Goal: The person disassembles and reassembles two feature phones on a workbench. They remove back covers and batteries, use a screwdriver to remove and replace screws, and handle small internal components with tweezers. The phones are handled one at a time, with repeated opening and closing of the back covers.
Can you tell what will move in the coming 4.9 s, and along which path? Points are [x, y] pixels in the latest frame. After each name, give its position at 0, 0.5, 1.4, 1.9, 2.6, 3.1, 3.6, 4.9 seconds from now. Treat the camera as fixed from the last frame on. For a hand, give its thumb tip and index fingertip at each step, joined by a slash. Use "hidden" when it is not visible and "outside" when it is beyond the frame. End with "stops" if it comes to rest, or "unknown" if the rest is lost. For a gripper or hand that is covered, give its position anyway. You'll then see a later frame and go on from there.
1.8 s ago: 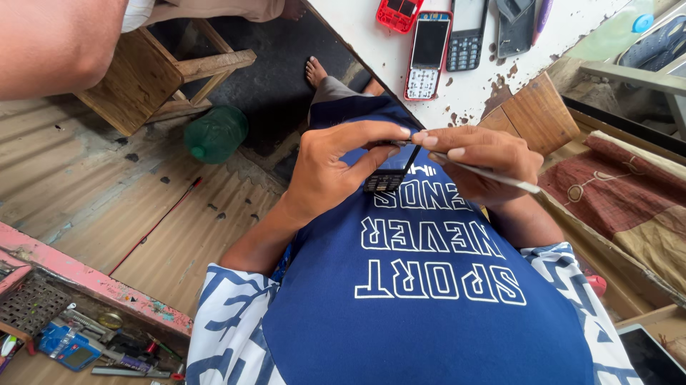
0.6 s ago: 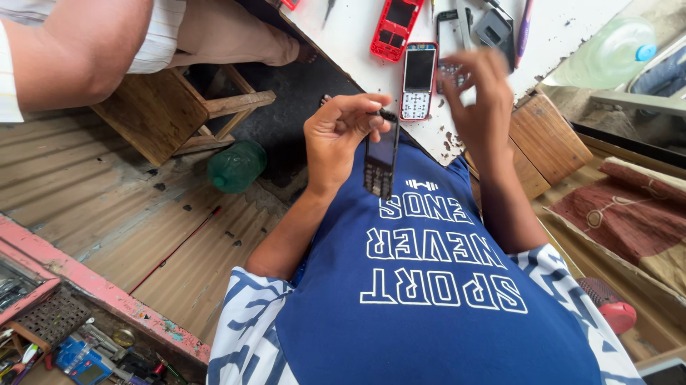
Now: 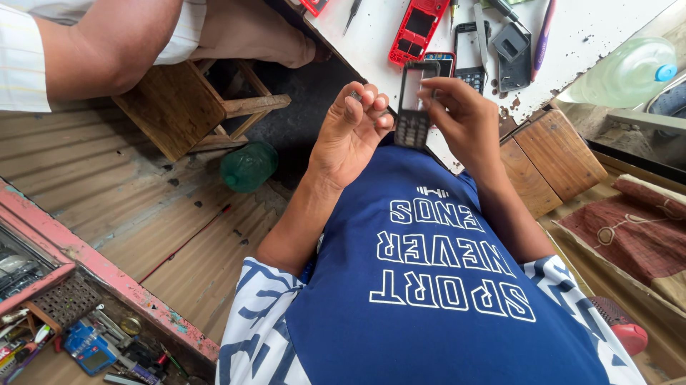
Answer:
black phone front cover: [416, 105] [368, 48] [364, 37] [364, 37] [363, 44] [415, 127] [495, 168] [456, 128]
left hand: [345, 104]/[360, 97] [344, 100]/[349, 92] [392, 117]/[395, 102] [387, 118]/[391, 108] [375, 70]/[342, 39] [402, 159]/[403, 139] [446, 189]/[447, 158] [431, 157]/[432, 129]
right hand: [427, 100]/[426, 77] [375, 45]/[378, 26] [447, 100]/[449, 98] [547, 287]/[510, 303] [499, 127]/[509, 119] [509, 131]/[508, 127] [497, 135]/[514, 129] [467, 97]/[478, 68]

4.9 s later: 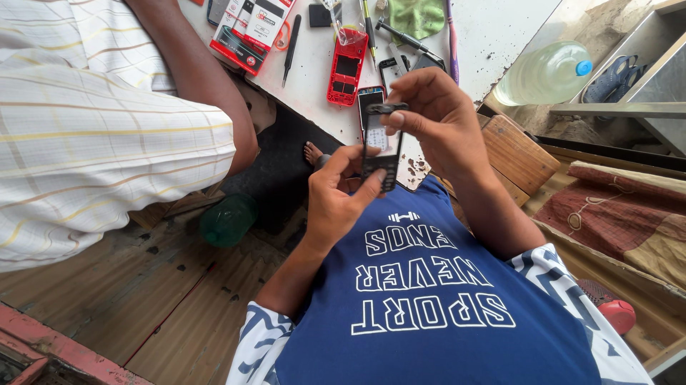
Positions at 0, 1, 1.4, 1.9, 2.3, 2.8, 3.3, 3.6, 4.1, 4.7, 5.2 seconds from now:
black phone front cover: [383, 147] [338, 120] [331, 129] [325, 149] [316, 123] [324, 103] [356, 103] [367, 97] [368, 96] [372, 131] [361, 184]
red feature phone body: [373, 120] [371, 117] [389, 131] [419, 183] [412, 124] [396, 117] [384, 100] [372, 103] [370, 104] [371, 132] [369, 184]
left hand: [383, 175]/[378, 150] [347, 135]/[340, 130] [346, 164]/[334, 148] [345, 215]/[333, 190] [321, 150]/[323, 121] [333, 138]/[326, 98] [364, 136]/[332, 89] [374, 130]/[344, 86] [375, 130]/[344, 92] [371, 152]/[350, 124] [361, 175]/[360, 156]
right hand: [399, 117]/[402, 91] [378, 147]/[383, 111] [400, 175]/[401, 118] [440, 234]/[433, 155] [428, 159]/[424, 102] [414, 146]/[410, 98] [412, 122]/[392, 90] [414, 117]/[387, 86] [407, 122]/[385, 89] [394, 116]/[385, 110] [383, 172]/[374, 166]

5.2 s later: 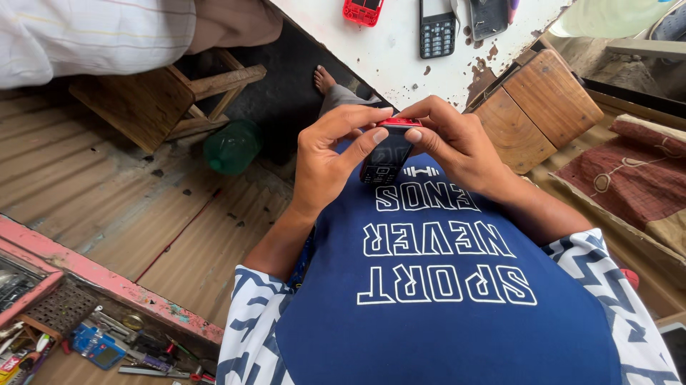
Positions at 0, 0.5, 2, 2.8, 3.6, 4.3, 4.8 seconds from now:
black phone front cover: [387, 154] [382, 158] [348, 91] [351, 77] [399, 85] hidden hidden
red feature phone body: [391, 143] [386, 147] [348, 91] [382, 112] [400, 97] [384, 82] [384, 84]
left hand: [384, 133]/[386, 109] [373, 130]/[374, 118] [337, 108]/[307, 55] [395, 123]/[385, 98] [372, 108]/[357, 80] [370, 77]/[357, 35] [375, 64]/[369, 40]
right hand: [410, 131]/[399, 121] [401, 131]/[388, 116] [382, 142]/[378, 95] [391, 108]/[393, 89] [452, 104]/[454, 68] [407, 101]/[405, 67] [415, 94]/[419, 63]

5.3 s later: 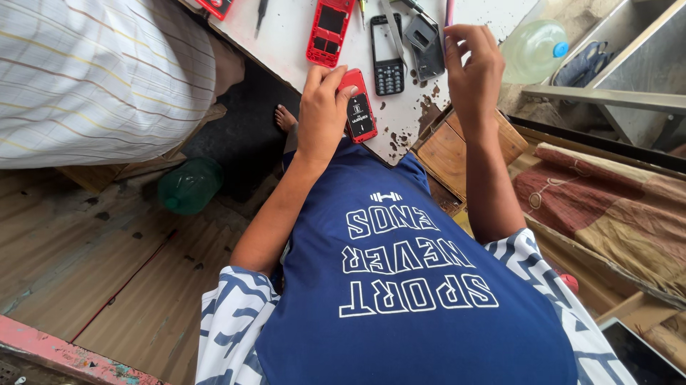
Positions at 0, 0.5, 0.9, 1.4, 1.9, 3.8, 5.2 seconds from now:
black and silver screwdriver: [416, 9] hidden hidden hidden hidden hidden [369, 61]
left hand: [354, 88]/[345, 66] [350, 81]/[340, 61] [374, 127]/[345, 64] [376, 133]/[350, 63] stops
right hand: [446, 38]/[448, 32] [422, 68]/[425, 63] [424, 66]/[429, 60] [370, 59]/[373, 54] [361, 61]/[364, 56] [414, 11]/outside [375, 64]/[389, 55]

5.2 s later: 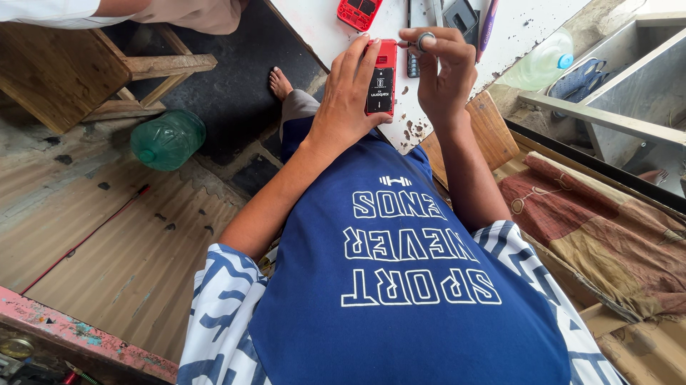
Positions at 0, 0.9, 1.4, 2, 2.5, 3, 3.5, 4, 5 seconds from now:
red feature phone body: [382, 80] [381, 80] [381, 79] [380, 77] [383, 78] [382, 78] [381, 78] [379, 77] [390, 144]
black and silver screwdriver: [417, 43] [418, 31] [425, 29] [419, 31] [420, 32] [431, 35] [517, 41] [478, 62] [435, 87]
left hand: [392, 123]/[376, 39] [391, 123]/[375, 39] [389, 122]/[375, 39] [389, 121]/[376, 37] [391, 120]/[376, 38] [390, 121]/[376, 38] [389, 120]/[374, 40] [381, 97]/[365, 45] [406, 160]/[399, 91]
right hand: [414, 48]/[433, 41] [402, 50]/[434, 35] [403, 47]/[440, 28] [405, 47]/[434, 35] [410, 46]/[435, 36] [424, 42]/[449, 31] [511, 45]/[545, 38] [467, 67]/[480, 68] [410, 106]/[412, 101]

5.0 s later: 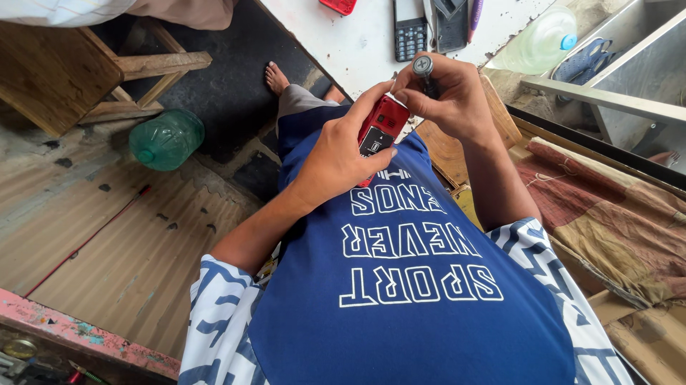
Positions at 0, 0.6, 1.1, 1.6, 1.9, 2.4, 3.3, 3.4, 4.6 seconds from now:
red feature phone body: [381, 135] [380, 135] [376, 141] [376, 141] [375, 143] [368, 145] [364, 148] [365, 148] [367, 136]
black and silver screwdriver: [426, 75] [423, 96] [447, 122] [437, 119] [427, 119] [420, 116] [411, 113] [417, 124] [458, 30]
left hand: [397, 151]/[387, 80] [398, 153]/[386, 83] [388, 125]/[391, 89] [387, 126]/[389, 91] [384, 125]/[387, 93] [376, 125]/[379, 97] [373, 128]/[374, 100] [373, 128]/[373, 100] [359, 153]/[364, 101]
right hand: [400, 96]/[402, 90] [399, 103]/[397, 86] [438, 120]/[492, 123] [423, 129]/[477, 125] [432, 133]/[470, 124] [416, 130]/[462, 119] [404, 119]/[447, 111] [400, 117]/[442, 115] [451, 43]/[456, 39]

